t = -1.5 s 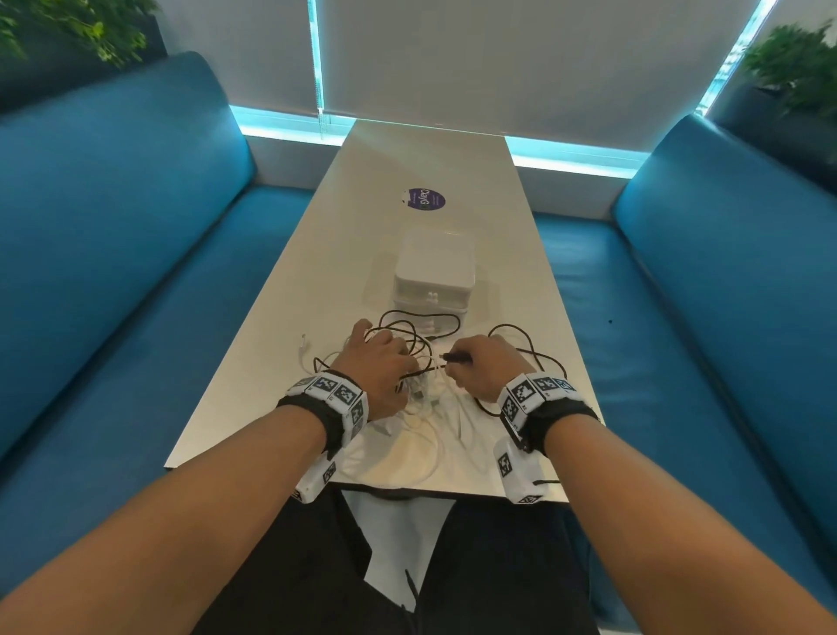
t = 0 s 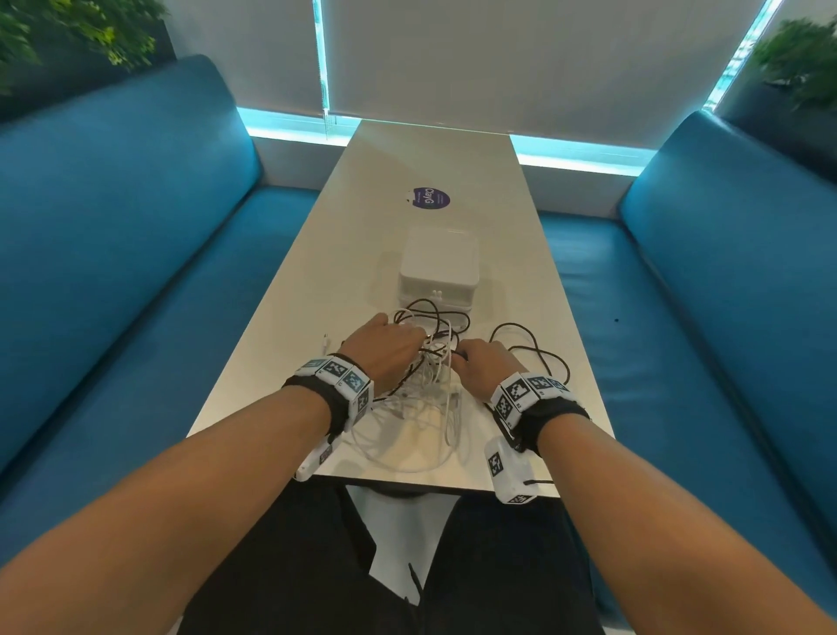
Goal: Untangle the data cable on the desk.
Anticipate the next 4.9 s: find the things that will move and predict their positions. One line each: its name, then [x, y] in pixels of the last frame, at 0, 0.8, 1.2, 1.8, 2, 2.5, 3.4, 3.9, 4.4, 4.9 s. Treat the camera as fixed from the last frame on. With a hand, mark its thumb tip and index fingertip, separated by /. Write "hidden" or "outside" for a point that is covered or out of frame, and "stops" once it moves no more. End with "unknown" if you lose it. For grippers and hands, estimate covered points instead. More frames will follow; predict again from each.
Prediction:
black data cable: [534, 347] [536, 347] [536, 348] [507, 374] [491, 379] [627, 374] [590, 409] [595, 398] [590, 396] [566, 412]
tangle of black and white cables: [421, 367] [425, 365] [426, 373] [413, 371] [416, 373] [404, 371] [401, 366] [402, 361] [396, 359] [391, 352]
left hand: [405, 346]/[413, 349] [405, 343]/[417, 338] [413, 347]/[420, 343] [389, 348]/[400, 328] [393, 346]/[426, 323] [390, 347]/[425, 345] [399, 333]/[417, 343] [399, 352]/[405, 336] [397, 352]/[407, 339] [391, 337]/[404, 338]
right hand: [447, 353]/[461, 369] [451, 350]/[466, 363] [459, 352]/[477, 364] [554, 378]/[550, 378] [516, 353]/[518, 346] [561, 384]/[563, 378] [456, 363]/[464, 370] [477, 359]/[483, 370] [456, 348]/[457, 351] [375, 417]/[391, 398]

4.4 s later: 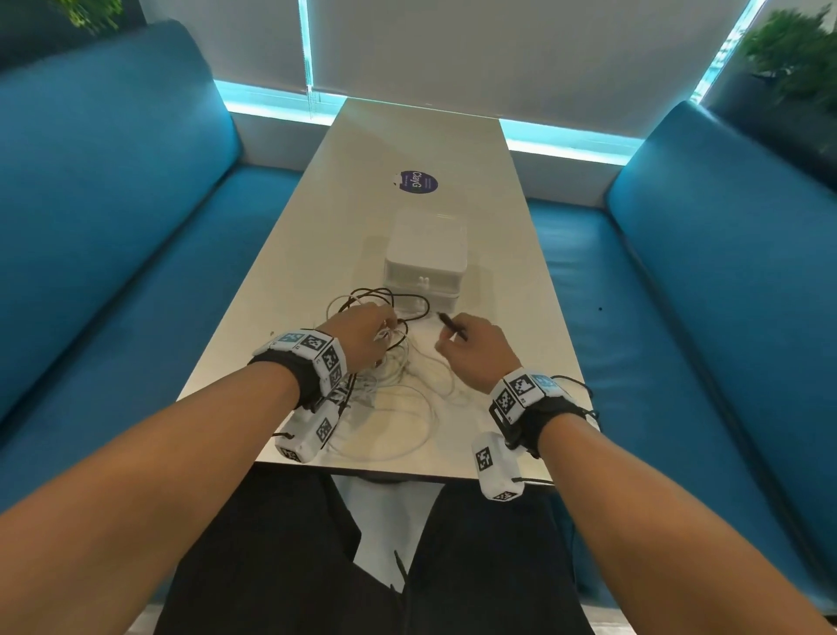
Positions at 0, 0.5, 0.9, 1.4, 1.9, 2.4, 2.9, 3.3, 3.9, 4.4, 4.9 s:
black data cable: [575, 385] [552, 401] [573, 390] [452, 319] [574, 399] [572, 402] [570, 395] [573, 401] [445, 321] [582, 387] [576, 387]
white data cable: [434, 393] [417, 395] [404, 397] [432, 383] [433, 361] [428, 380] [435, 339] [436, 332] [440, 368] stops
tangle of black and white cables: [382, 347] [376, 339] [373, 338] [368, 331] [363, 328] [356, 332] [355, 331] [355, 330] stops
left hand: [382, 340]/[393, 326] [377, 325]/[390, 325] [406, 343]/[404, 352] [415, 345]/[398, 355] [413, 322]/[408, 332] [416, 343]/[417, 353] [426, 352]/[413, 369] [420, 353]/[417, 362] [418, 357]/[400, 378] [417, 347]/[404, 365] [407, 352]/[418, 356]
right hand: [443, 336]/[444, 339] [360, 405]/[376, 387] [405, 365]/[424, 371] [431, 342]/[449, 336] [428, 326]/[437, 346] [429, 329]/[425, 337] [445, 319]/[429, 328] [448, 305]/[432, 302] [446, 329]/[449, 338] [439, 342]/[441, 354] [439, 333]/[437, 339]

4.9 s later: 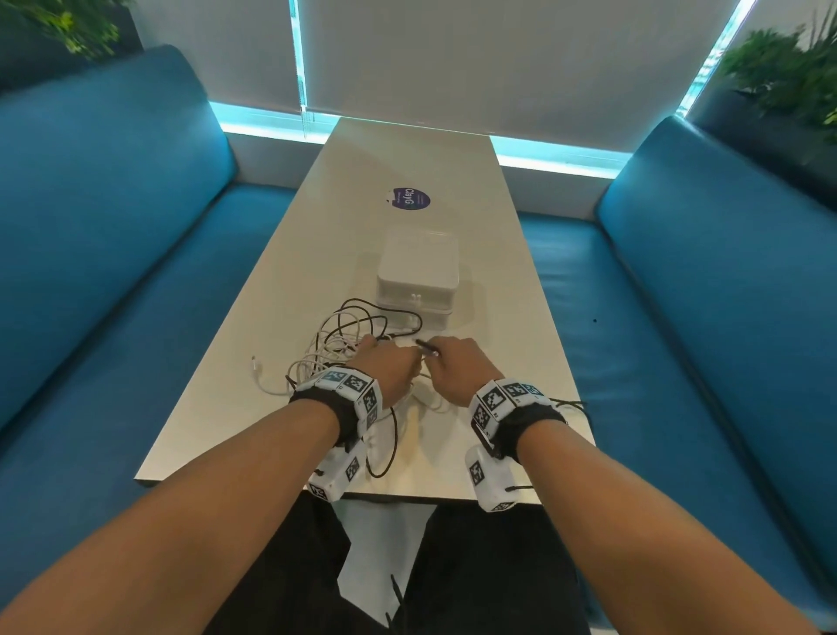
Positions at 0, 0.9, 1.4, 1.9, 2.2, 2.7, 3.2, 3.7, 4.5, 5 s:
black data cable: [570, 403] [561, 389] [559, 399] [563, 393] [562, 379] [568, 397] [563, 380] [565, 374] [563, 377] [562, 389]
white data cable: [425, 390] [420, 388] [421, 391] [420, 389] [424, 379] [418, 386] [431, 360] [430, 355] [512, 344] [483, 335]
tangle of black and white cables: [345, 343] [338, 347] [341, 346] [342, 343] [341, 340] [340, 342] [337, 340] [328, 339] [329, 342] [336, 344]
left hand: [400, 370]/[411, 374] [405, 369]/[399, 380] [403, 374]/[402, 380] [394, 371]/[399, 376] [409, 367]/[399, 379] [399, 365]/[404, 376] [401, 369]/[395, 379] [384, 371]/[374, 380] [391, 372]/[378, 383] [396, 371]/[384, 382]
right hand: [432, 351]/[430, 356] [430, 355]/[434, 359] [427, 340]/[425, 343] [420, 361]/[421, 366] [441, 353]/[442, 358] [416, 358]/[417, 365] [452, 352]/[453, 351] [458, 348]/[457, 353] [448, 355]/[446, 359] [417, 364]/[419, 369]

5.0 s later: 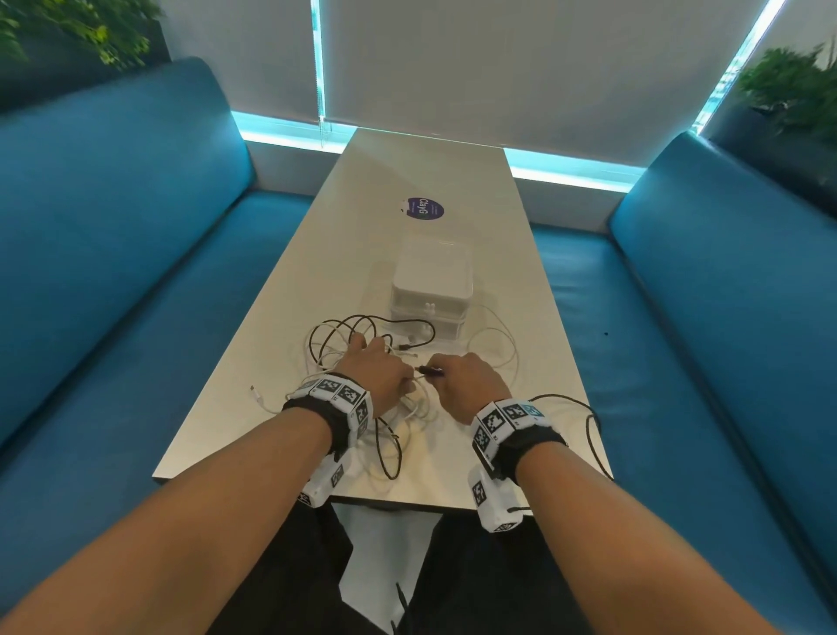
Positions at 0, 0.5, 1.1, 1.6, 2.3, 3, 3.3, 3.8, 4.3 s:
white data cable: [497, 346] [511, 356] [520, 348] [525, 342] [565, 355] [535, 350] stops
left hand: [409, 379]/[397, 390] [411, 381]/[403, 389] [405, 384]/[398, 394] [402, 377]/[395, 379] [397, 384]/[383, 369] [393, 386]/[398, 351] [387, 386]/[394, 358] [387, 371]/[398, 376] [428, 384]/[403, 389]
right hand: [430, 372]/[432, 378] [429, 377]/[427, 379] [427, 378]/[429, 376] [459, 369]/[469, 374] [531, 396]/[528, 397] [431, 388]/[435, 397] [415, 390]/[410, 381] [424, 382]/[431, 384] [435, 370]/[438, 372]

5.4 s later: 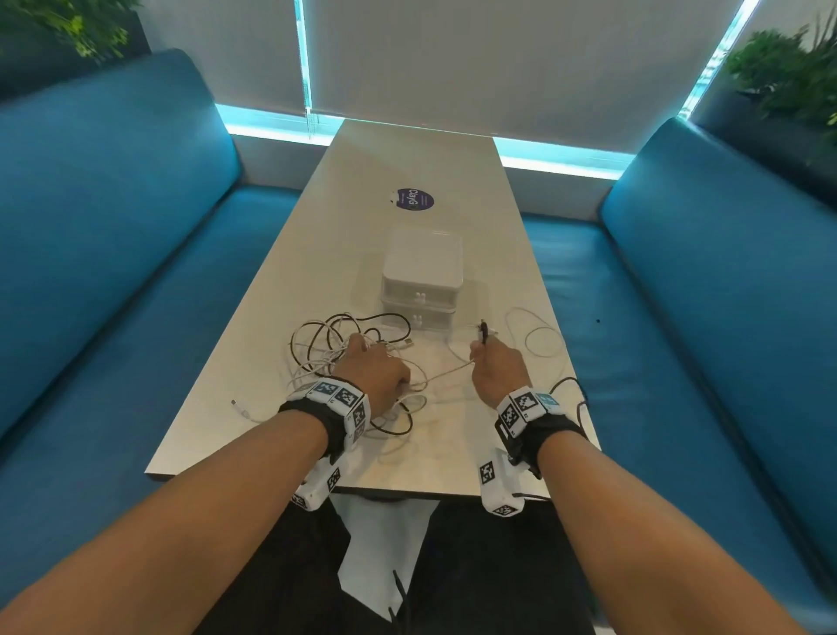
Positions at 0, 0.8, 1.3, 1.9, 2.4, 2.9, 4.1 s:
right hand: [478, 340]/[475, 356] [426, 348]/[430, 372] [426, 360]/[423, 367] [464, 351]/[469, 355] [431, 380]/[432, 390] [430, 373]/[435, 384] [451, 371]/[456, 377]

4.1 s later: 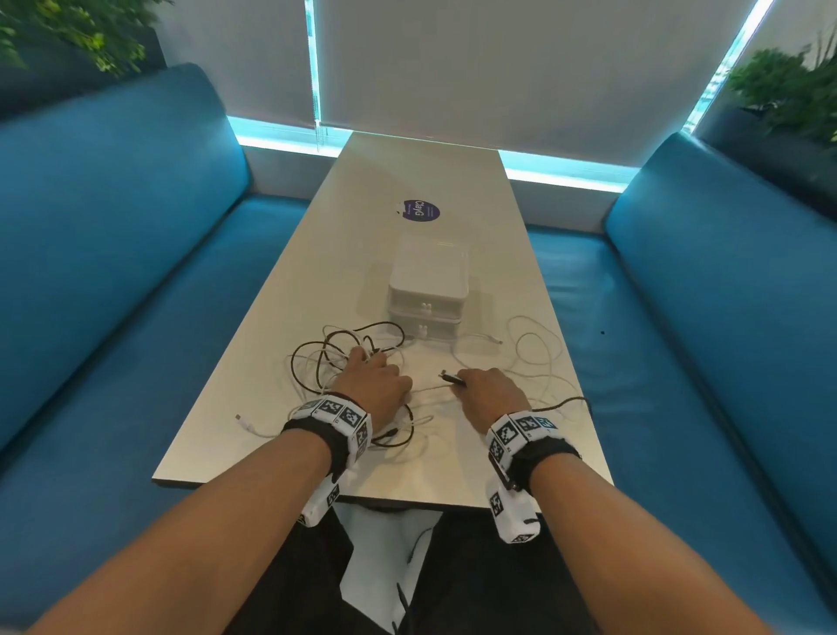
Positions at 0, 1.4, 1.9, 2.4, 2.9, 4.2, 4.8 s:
black data cable: [570, 401] [501, 383] [586, 423] [531, 389] [464, 377] [581, 436] [472, 340]
white data cable: [528, 351] [536, 353] [528, 352] [564, 359] [553, 362] [497, 342] [503, 341]
tangle of black and white cables: [335, 367] [296, 365] [301, 366] [310, 365] [332, 367] [338, 374] [331, 369]
left hand: [404, 390]/[397, 390] [354, 374]/[360, 373] [383, 388]/[386, 380] [403, 390]/[418, 371] [389, 364]/[415, 347] [365, 343]/[372, 325] [432, 384]/[419, 387]
right hand: [456, 381]/[460, 387] [514, 387]/[514, 396] [489, 393]/[484, 392] [548, 399]/[544, 395] [473, 392]/[467, 399] [430, 382]/[438, 390] [450, 347]/[455, 354]

